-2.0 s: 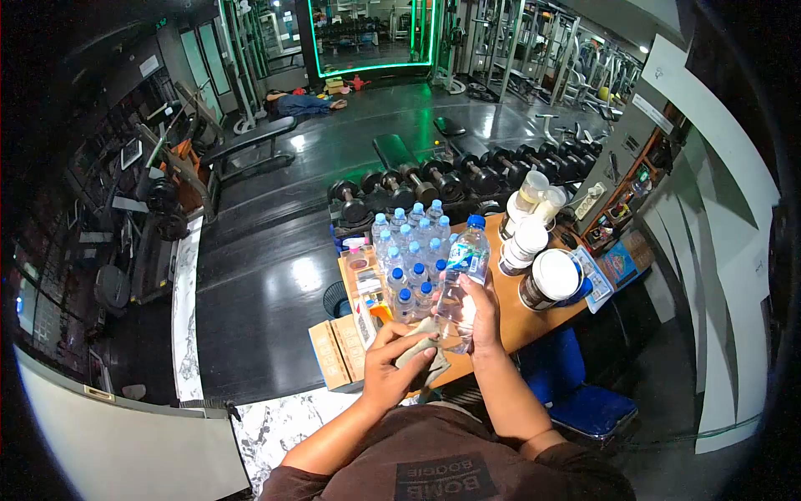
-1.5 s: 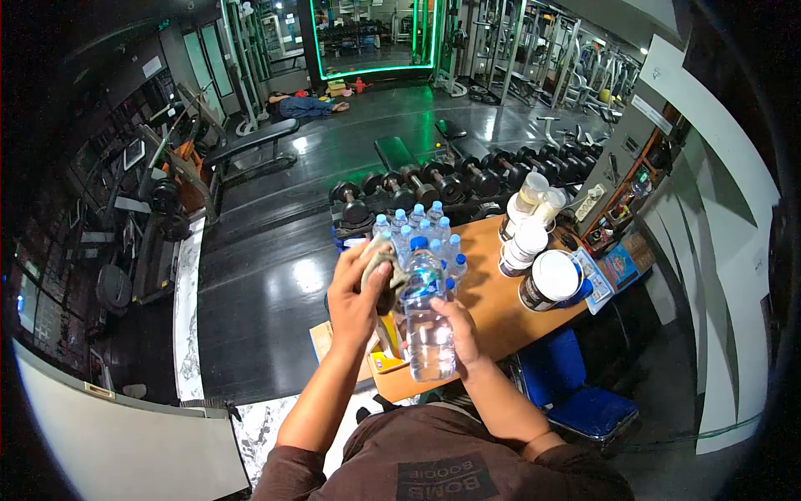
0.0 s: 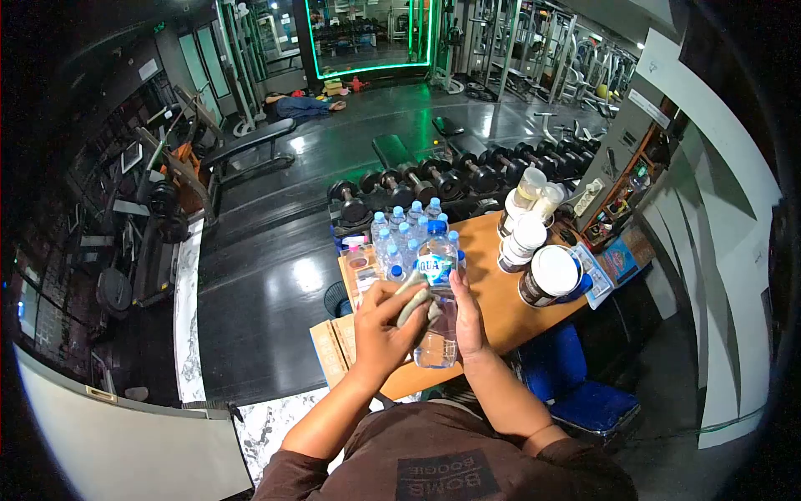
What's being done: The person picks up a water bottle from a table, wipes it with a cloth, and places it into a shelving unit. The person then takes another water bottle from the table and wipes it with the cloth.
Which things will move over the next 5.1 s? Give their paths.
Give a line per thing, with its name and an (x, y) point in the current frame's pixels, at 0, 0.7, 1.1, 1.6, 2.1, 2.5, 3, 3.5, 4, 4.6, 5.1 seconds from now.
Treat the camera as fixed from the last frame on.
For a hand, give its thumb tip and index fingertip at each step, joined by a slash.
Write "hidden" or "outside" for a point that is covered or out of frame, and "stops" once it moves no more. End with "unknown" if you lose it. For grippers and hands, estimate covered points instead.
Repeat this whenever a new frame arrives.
clear Aqua water bottle with blue cap: (436, 297) (442, 284) (422, 305) (425, 314) (420, 317) (426, 309) (433, 294) (433, 296) (433, 289) (431, 280) (429, 279)
grey-beige cloth: (416, 301) (412, 341) (380, 264) (408, 273) (400, 255) (416, 278) (432, 320) (422, 306) (416, 299) (418, 330) (412, 331)
left hand: (424, 305)/(422, 281) (420, 348)/(421, 326) (383, 260)/(382, 238) (417, 287)/(421, 262) (405, 264)/(407, 242) (423, 296)/(428, 270) (439, 327)/(442, 301) (425, 311)/(427, 285) (423, 303)/(423, 282) (421, 330)/(420, 312) (414, 329)/(414, 311)
right hand: (457, 269)/(444, 255) (439, 280)/(428, 268) (430, 294)/(418, 275) (448, 279)/(417, 275) (440, 285)/(408, 286) (453, 274)/(416, 274) (461, 265)/(422, 269) (458, 268)/(426, 266) (455, 264)/(428, 261) (455, 252)/(429, 252) (435, 266)/(431, 253)

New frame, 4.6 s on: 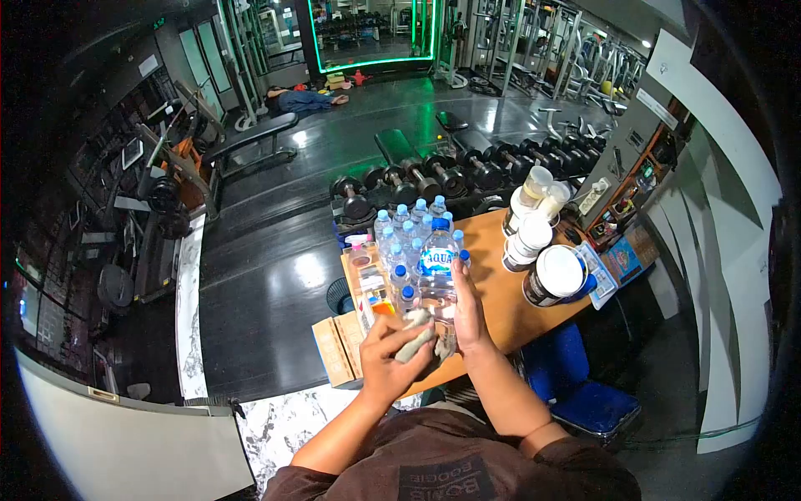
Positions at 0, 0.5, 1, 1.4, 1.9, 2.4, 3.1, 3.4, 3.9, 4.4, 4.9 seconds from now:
clear Aqua water bottle with blue cap: (437, 286) (435, 284) (433, 298) (423, 315) (431, 318) (447, 292) (461, 288) (451, 295) (454, 296) (466, 294) (453, 304)
grey-beige cloth: (423, 337) (417, 338) (387, 304) (405, 254) (408, 262) (440, 332) (436, 343) (431, 311) (434, 329) (420, 353) (438, 327)
left hand: (426, 337)/(425, 319) (419, 336)/(419, 317) (387, 291)/(385, 276) (417, 258)/(415, 244) (413, 269)/(414, 247) (446, 347)/(457, 318) (446, 350)/(450, 327) (438, 312)/(438, 292) (441, 323)/(440, 303) (425, 355)/(424, 336) (450, 336)/(455, 314)
right hand: (462, 257)/(435, 256) (441, 271)/(437, 256) (446, 276)/(428, 271) (434, 293)/(414, 282) (442, 297)/(418, 286) (461, 278)/(442, 266) (481, 269)/(448, 273) (469, 276)/(444, 276) (471, 276)/(444, 280) (491, 263)/(459, 267) (475, 280)/(440, 276)

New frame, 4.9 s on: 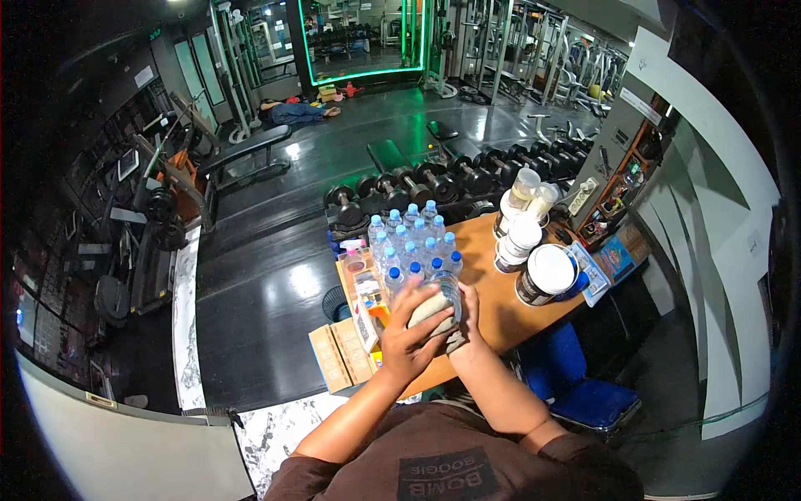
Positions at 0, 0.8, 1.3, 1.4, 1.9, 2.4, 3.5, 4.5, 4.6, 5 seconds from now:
clear Aqua water bottle with blue cap: (446, 298) (442, 299) (437, 292) (434, 292) (415, 335) (432, 472) outside outside outside outside
grey-beige cloth: (432, 316) (435, 315) (392, 326) (391, 328) (359, 347) (383, 426) (363, 463) (358, 447) stops
left hand: (444, 325)/(448, 302) (427, 317)/(439, 297) (365, 298)/(376, 295) (365, 302)/(374, 299) (359, 316)/(366, 313) (402, 405)/(411, 408) (380, 450)/(381, 458) (368, 439)/(368, 443) stops
right hand: (466, 274)/(432, 271) (456, 280)/(431, 283) (443, 278)/(440, 262) (438, 280)/(443, 263) (399, 334)/(428, 315) (419, 464)/(457, 471) outside (416, 494)/outside outside outside

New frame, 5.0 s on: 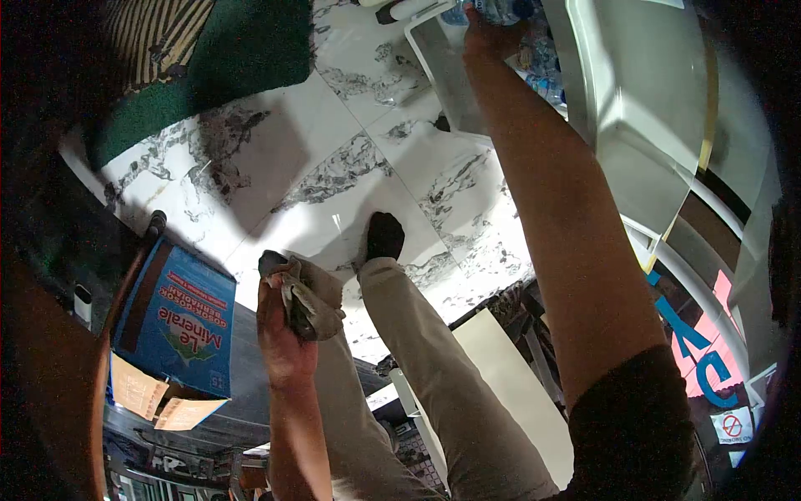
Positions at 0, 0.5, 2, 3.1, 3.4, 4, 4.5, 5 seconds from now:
right hand: (483, 4)/(518, 5) (459, 23)/(504, 23) unknown

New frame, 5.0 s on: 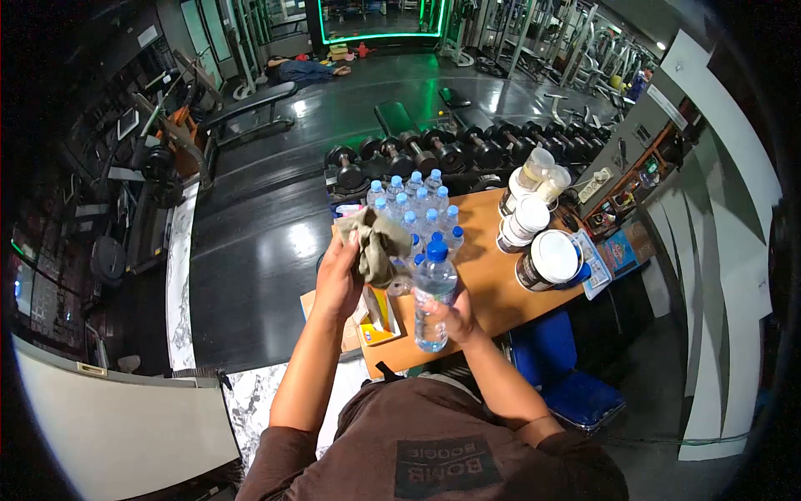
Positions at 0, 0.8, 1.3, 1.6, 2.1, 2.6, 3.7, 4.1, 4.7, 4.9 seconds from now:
clear Aqua water bottle with blue cap: (434, 296) (432, 310) (434, 316) (427, 319) (415, 313) (414, 314) (422, 305) (411, 316) (383, 329) (379, 327)
grey-beige cloth: (376, 245) (433, 239) (439, 242) (435, 242) (410, 235) (407, 233) (418, 272) (404, 265) (371, 281) (345, 291)
left hand: (353, 231)/(363, 215) (434, 233)/(417, 239) (441, 236)/(435, 238) (437, 243)/(422, 240) (411, 243)/(400, 235) (415, 233)/(403, 236) (416, 297)/(428, 274) (398, 281)/(405, 256) (365, 302)/(371, 276) (339, 315)/(346, 290)
right hand: (428, 302)/(426, 269) (420, 311)/(427, 273) (425, 306)/(421, 280) (418, 305)/(417, 281) (394, 306)/(414, 272) (399, 300)/(398, 277) (441, 277)/(412, 268) (422, 284)/(401, 274) (389, 299)/(377, 280) (390, 295)/(369, 288)

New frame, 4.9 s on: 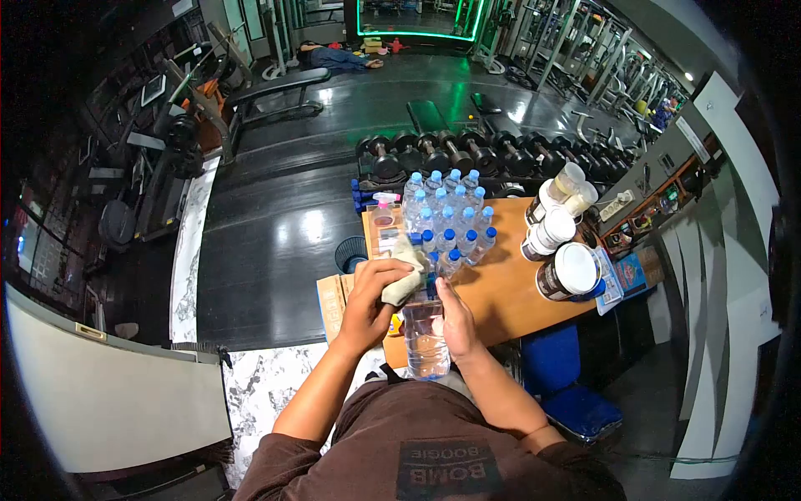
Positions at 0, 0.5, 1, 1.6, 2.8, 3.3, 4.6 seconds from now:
clear Aqua water bottle with blue cap: (424, 313) (404, 313) (396, 303) (392, 316) (412, 305) (422, 304) (411, 305)
grey-beige cloth: (403, 272) (390, 290) (391, 304) (379, 290) (391, 340) (397, 360) (394, 339)
left hand: (392, 296)/(407, 271) (388, 312)/(400, 291) (382, 331)/(404, 312) (374, 297)/(382, 275) (377, 344)/(398, 329) (389, 373)/(414, 368) (386, 354)/(410, 346)
right hand: (440, 282)/(418, 274) (425, 277)/(409, 268) (422, 280)/(406, 267) (409, 287)/(397, 271) (441, 281)/(424, 267) (448, 280)/(429, 270) (434, 281)/(427, 269)

